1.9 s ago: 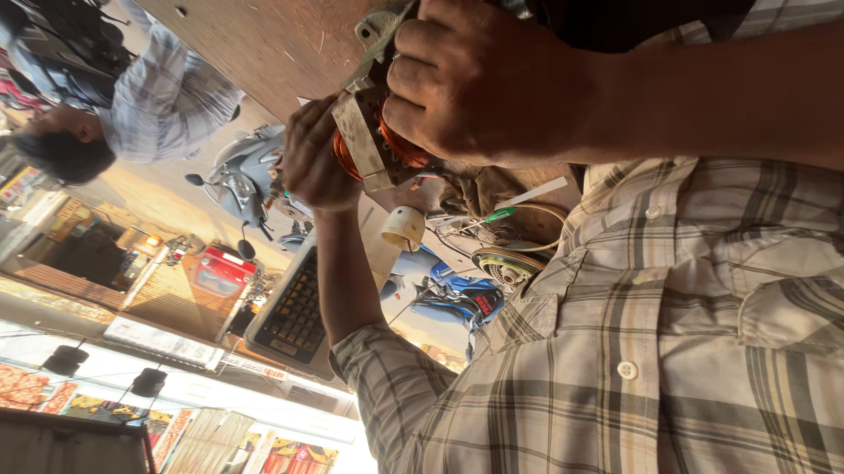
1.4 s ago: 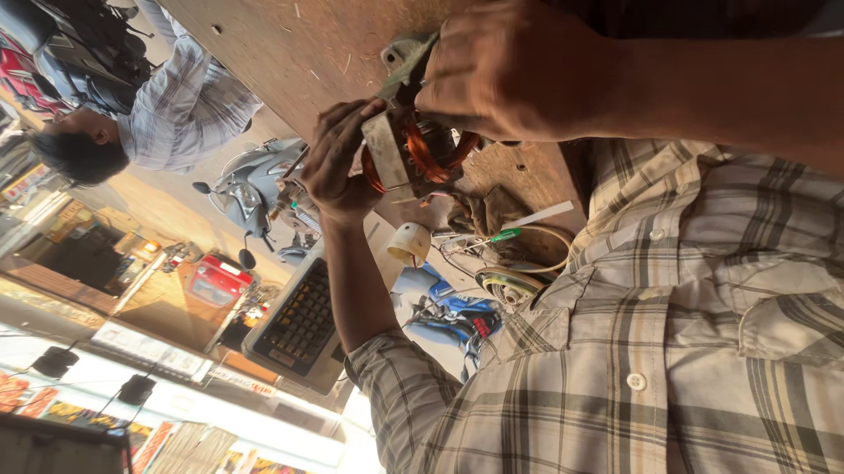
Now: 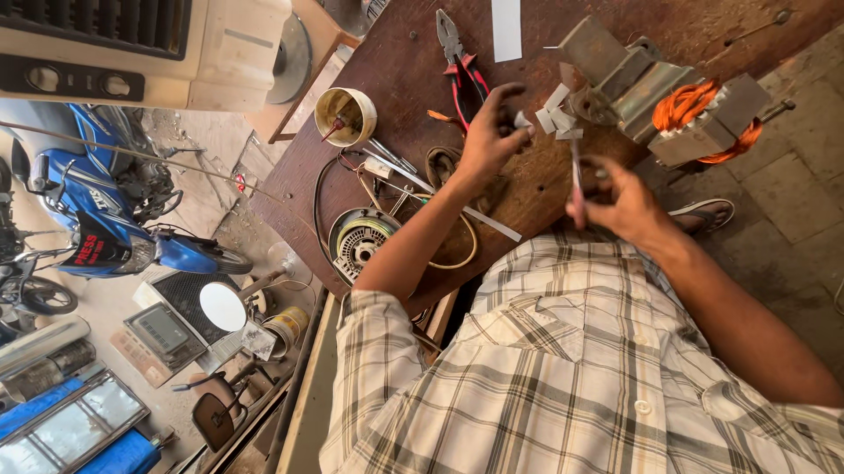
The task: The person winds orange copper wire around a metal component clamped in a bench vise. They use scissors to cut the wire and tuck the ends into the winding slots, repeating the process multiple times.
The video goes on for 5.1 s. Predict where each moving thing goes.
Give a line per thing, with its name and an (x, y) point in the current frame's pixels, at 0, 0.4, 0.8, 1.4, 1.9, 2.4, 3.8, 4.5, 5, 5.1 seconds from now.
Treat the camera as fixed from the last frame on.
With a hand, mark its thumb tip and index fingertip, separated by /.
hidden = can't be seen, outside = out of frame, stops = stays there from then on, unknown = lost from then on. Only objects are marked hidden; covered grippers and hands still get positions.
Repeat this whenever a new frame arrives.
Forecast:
scissors with pink handles: (576, 178) (561, 185) (567, 191) (560, 138) (547, 163) (547, 118) stops
small white insulation paper piece: (522, 121) (528, 136) (541, 140) (531, 135) (546, 143) (558, 168) hidden hidden hidden hidden
left hand: (529, 126)/(523, 96) (524, 136)/(525, 123) (538, 145)/(539, 133) (522, 141)/(524, 125) (536, 143)/(538, 134) (556, 171)/(557, 161) (681, 50)/(718, 22) (667, 74)/(707, 55) (685, 117)/(706, 108) (688, 117)/(703, 114)
right hand: (573, 208)/(577, 160) (557, 218)/(563, 156) (550, 223)/(566, 148) (570, 184)/(583, 131) (553, 219)/(569, 144) (579, 198)/(584, 156) (736, 101)/(750, 86) (767, 150)/(770, 143) (702, 174)/(699, 162) (699, 181)/(698, 164)

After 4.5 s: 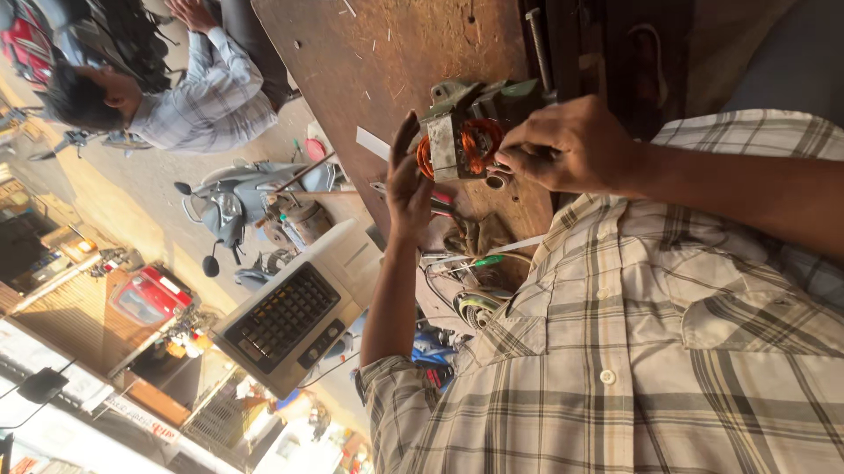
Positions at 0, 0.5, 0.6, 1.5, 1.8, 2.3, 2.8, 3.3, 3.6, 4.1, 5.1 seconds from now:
scissors with pink handles: (493, 178) (493, 178) (493, 178) (493, 178) (493, 178) (493, 178) (493, 178) (479, 157) (493, 179) (550, 174) (535, 169)
left hand: (431, 163)/(429, 141) (474, 158)/(481, 136) (476, 155)/(485, 139) (475, 148)/(474, 139) (487, 186)/(478, 155) (473, 167)/(462, 161) (437, 205)/(423, 196) (491, 211)/(477, 209) (563, 182)/(545, 164) (449, 235)/(446, 221) (449, 240)/(451, 227)
right hand: (497, 157)/(499, 147) (515, 179)/(515, 165) (521, 182)/(520, 162) (529, 179)/(523, 152) (534, 169)/(524, 136) (543, 194)/(521, 158) (562, 205)/(556, 194) (474, 190)/(456, 164) (472, 230)/(452, 207) (528, 249)/(490, 209) (522, 228)/(481, 194)

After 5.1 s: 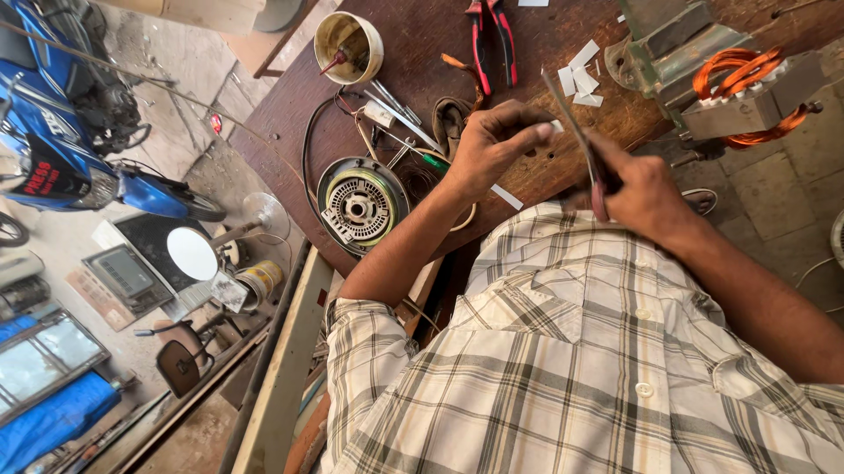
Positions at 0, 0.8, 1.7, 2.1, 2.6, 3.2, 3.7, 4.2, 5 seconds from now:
scissors with pink handles: (584, 149) (563, 111) stops
small white insulation paper piece: (557, 126) (684, 189) (791, 150) (770, 160) hidden hidden hidden hidden hidden
left hand: (543, 132)/(551, 122) (663, 195)/(698, 171) (736, 124)/(719, 45) (723, 118)/(688, 58) (743, 72)/(728, 47) (728, 115)/(716, 117) (703, 120)/(664, 123) (699, 119)/(663, 126) (681, 175)/(701, 145)
right hand: (581, 194)/(590, 127) (669, 210)/(701, 188) (782, 177)/(795, 158) (761, 181)/(778, 159) (696, 196)/(717, 158) (700, 196)/(725, 175) outside/(828, 54) (729, 103)/(734, 69) (751, 140)/(747, 124)

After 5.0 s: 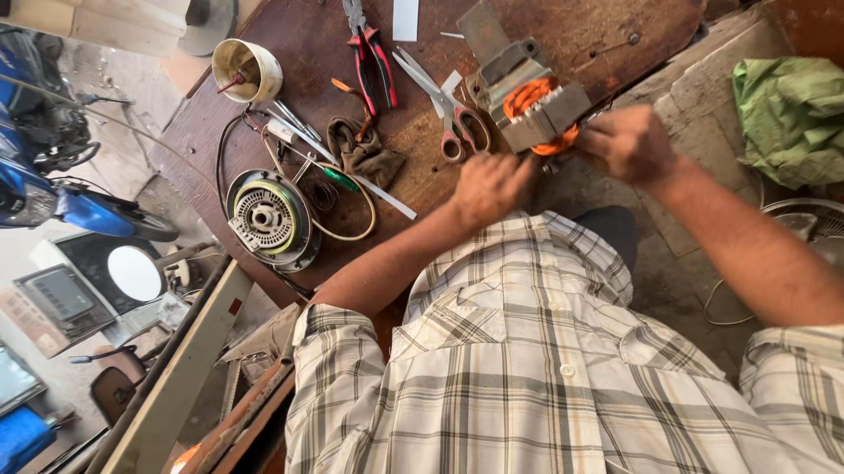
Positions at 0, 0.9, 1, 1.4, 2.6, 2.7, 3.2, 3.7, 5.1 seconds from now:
left hand: (527, 181)/(536, 152) (550, 91)/(548, 83) (556, 95)/(557, 89) (566, 117)/(556, 98) (589, 86)/(623, 61) (589, 83)/(621, 58) (606, 94)/(638, 38) (588, 106)/(629, 46) (546, 216)/(547, 191)
right hand: (572, 147)/(561, 132) (543, 181)/(568, 151) (545, 181)/(568, 153) (565, 181)/(575, 171) (631, 127)/(609, 130) (640, 124)/(608, 128) (607, 144)/(622, 147) (616, 143)/(637, 132) (564, 182)/(569, 178)

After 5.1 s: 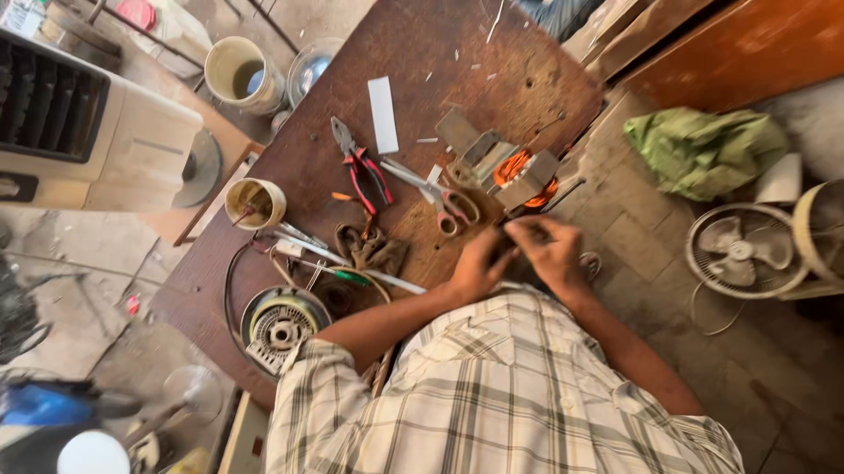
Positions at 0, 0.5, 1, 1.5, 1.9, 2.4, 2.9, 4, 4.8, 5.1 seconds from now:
metal stator with orange copper windings: (526, 179) (526, 179) (526, 179) (526, 179) (526, 179) (526, 179) (526, 179) (573, 180) (527, 137) (517, 127)
left hand: (516, 263)/(509, 243) (495, 216)/(490, 205) (493, 201)/(498, 193) (496, 202)/(500, 201) (497, 200)/(500, 198) (492, 213)/(495, 205) (490, 213)/(460, 177) (567, 201)/(580, 184) (554, 163)/(546, 131) (552, 144)/(534, 130)
right hand: (518, 228)/(521, 226) (505, 206)/(509, 200) (500, 211)/(504, 204) (510, 208)/(513, 201) (506, 212)/(509, 205) (506, 222)/(509, 212) (576, 187)/(571, 187) (640, 190)/(657, 159) (520, 122)/(508, 121) (500, 110)/(495, 104)

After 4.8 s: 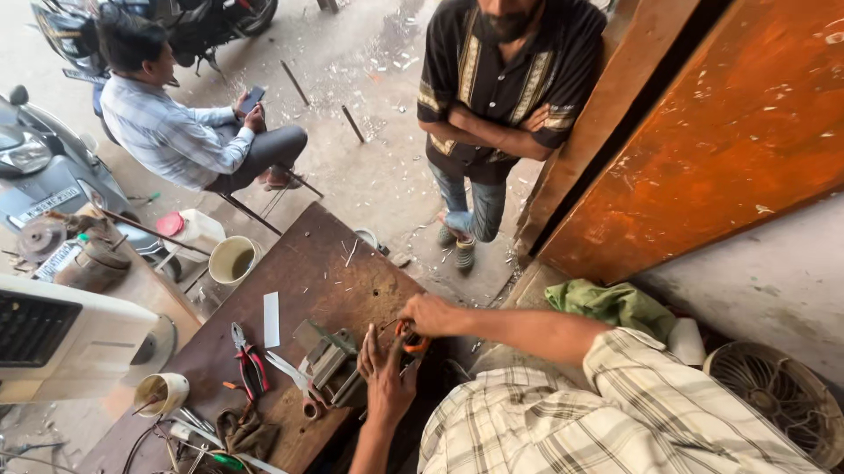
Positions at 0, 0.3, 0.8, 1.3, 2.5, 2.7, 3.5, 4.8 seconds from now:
metal stator with orange copper windings: (407, 340) (411, 326) (421, 325) (423, 321) (427, 341) (412, 353) (423, 363) (428, 362)
left hand: (414, 362)/(403, 337) (423, 347)/(408, 335) (419, 332)/(412, 324) (419, 328)/(414, 323) (431, 352)/(426, 341) (421, 367)/(403, 351) (442, 388)/(413, 353) (441, 384)/(431, 372)
right hand: (413, 327)/(405, 326) (408, 316)/(406, 311) (427, 320)/(419, 319) (426, 321)/(423, 318) (437, 338)/(433, 337) (438, 346)/(425, 335) (455, 370)/(447, 367) (448, 369)/(434, 365)

